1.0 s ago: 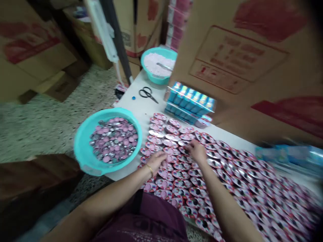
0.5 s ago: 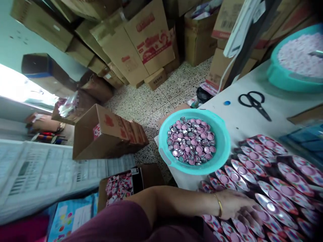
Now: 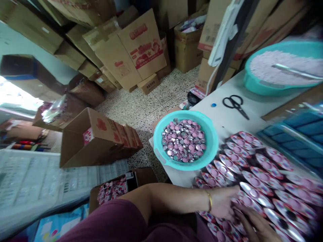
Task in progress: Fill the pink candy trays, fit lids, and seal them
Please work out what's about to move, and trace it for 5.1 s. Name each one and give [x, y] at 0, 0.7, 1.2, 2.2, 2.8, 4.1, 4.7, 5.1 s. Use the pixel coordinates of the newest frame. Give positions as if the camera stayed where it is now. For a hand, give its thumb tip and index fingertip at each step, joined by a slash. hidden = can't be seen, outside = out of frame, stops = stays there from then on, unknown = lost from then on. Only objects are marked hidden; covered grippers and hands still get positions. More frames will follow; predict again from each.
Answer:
handful of pink and silver lids: hidden hidden [186, 135] [244, 212] [254, 192] [281, 206] [284, 217] [290, 216]
left hand: [242, 190]/[248, 206] [193, 149]/[191, 136] [191, 138]/[189, 136] [261, 211]/[262, 214] [267, 188]/[269, 189] [297, 207]/[298, 204] [297, 214]/[301, 213] [299, 213]/[305, 214]
right hand: [241, 218]/[237, 210] [291, 222]/[295, 222] [287, 220]/[296, 219] [271, 224]/[265, 214] [300, 214]/[310, 213] outside outside outside

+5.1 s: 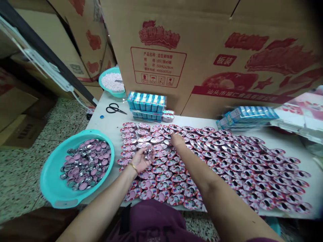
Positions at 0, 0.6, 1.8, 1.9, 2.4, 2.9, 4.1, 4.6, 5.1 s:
handful of pink and silver lids: [148, 154] [144, 172] [153, 191] [152, 190] [138, 188] [145, 197] [142, 193] [134, 191] [148, 193]
left hand: [148, 150]/[151, 148] [145, 164]/[146, 163] [156, 182]/[155, 179] [154, 181]/[153, 179] [139, 179]/[141, 174] [151, 192]/[155, 182] [148, 182]/[149, 180] [139, 179]/[140, 180] [152, 179]/[157, 185]
right hand: [173, 143]/[174, 138] [164, 159]/[163, 158] [158, 184]/[157, 185] [160, 181]/[160, 179] [161, 168]/[161, 162] [149, 188]/[145, 186] [158, 183]/[155, 176] [167, 183]/[169, 179] [166, 185]/[166, 179]

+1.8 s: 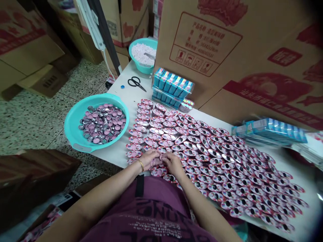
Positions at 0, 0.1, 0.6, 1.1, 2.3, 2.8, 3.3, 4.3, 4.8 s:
handful of pink and silver lids: [156, 161] [156, 161] [144, 155] [149, 163] [147, 160] [140, 155] [152, 162] [157, 165] hidden
left hand: [161, 155]/[161, 154] [159, 155]/[158, 153] [147, 148]/[150, 145] [156, 161]/[160, 156] [154, 153]/[155, 152] [147, 148]/[147, 149] [158, 152]/[160, 158] [164, 156]/[167, 161] [154, 142]/[153, 137]
right hand: [162, 158]/[160, 159] [164, 157]/[163, 155] [165, 148]/[167, 143] [153, 158]/[150, 156] [162, 157]/[160, 152] [168, 161]/[170, 159] [167, 162]/[168, 158] [174, 177]/[179, 172] [179, 169]/[177, 169]

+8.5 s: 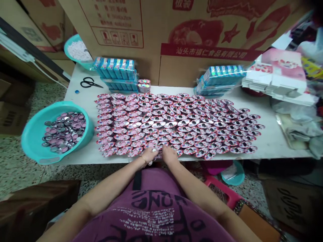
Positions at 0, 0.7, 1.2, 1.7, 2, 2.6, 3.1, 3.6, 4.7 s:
handful of pink and silver lids: [153, 157] [155, 157] [158, 155] [157, 157] [154, 157] [155, 157] [150, 158] [144, 155] [146, 150]
left hand: [159, 152]/[159, 154] [157, 150]/[158, 150] [161, 147]/[161, 147] [160, 149]/[160, 150] [157, 149]/[157, 149] [158, 149]/[159, 150] [153, 150]/[155, 151] [144, 144]/[150, 145] [148, 143]/[148, 140]
right hand: [164, 153]/[164, 149] [177, 154]/[178, 152] [172, 152]/[171, 149] [170, 150]/[167, 150] [174, 147]/[176, 142] [160, 152]/[154, 151] [162, 146]/[160, 146] [162, 143]/[162, 138] [166, 137]/[165, 137]

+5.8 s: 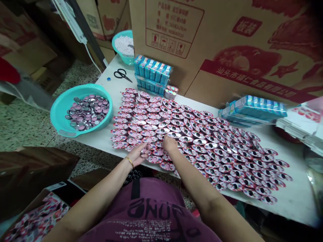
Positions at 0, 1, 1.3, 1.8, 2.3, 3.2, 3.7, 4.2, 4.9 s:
left hand: [147, 143]/[150, 144] [147, 146]/[150, 140] [155, 146]/[156, 140] [154, 146]/[156, 144] [158, 140]/[166, 144] [87, 113]/[77, 108] unknown
right hand: [164, 142]/[165, 138] [166, 136]/[167, 132] [154, 145]/[151, 145] [179, 142]/[181, 137] [161, 156]/[156, 152] [162, 129]/[164, 127] [152, 127]/[153, 127] [135, 124]/[132, 122] [165, 121]/[165, 119]

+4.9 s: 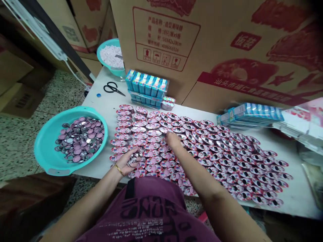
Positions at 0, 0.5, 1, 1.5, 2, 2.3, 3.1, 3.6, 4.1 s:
handful of pink and silver lids: [133, 160] [132, 159] [143, 155] [142, 155] [151, 155] [154, 156] [155, 157] [155, 156] [142, 144]
left hand: [137, 150]/[139, 150] [138, 151]/[139, 150] [147, 148]/[149, 147] [146, 148]/[147, 148] [156, 146]/[158, 147] [159, 146]/[161, 147] [160, 149]/[160, 147] [160, 148]/[159, 146] [145, 136]/[145, 133]
right hand: [167, 138]/[167, 135] [178, 161]/[177, 158] [184, 179]/[182, 179] [175, 178]/[171, 176] [178, 141]/[179, 137] [172, 142]/[172, 139] [181, 149]/[181, 145] [162, 147]/[159, 149] [161, 130]/[162, 130]

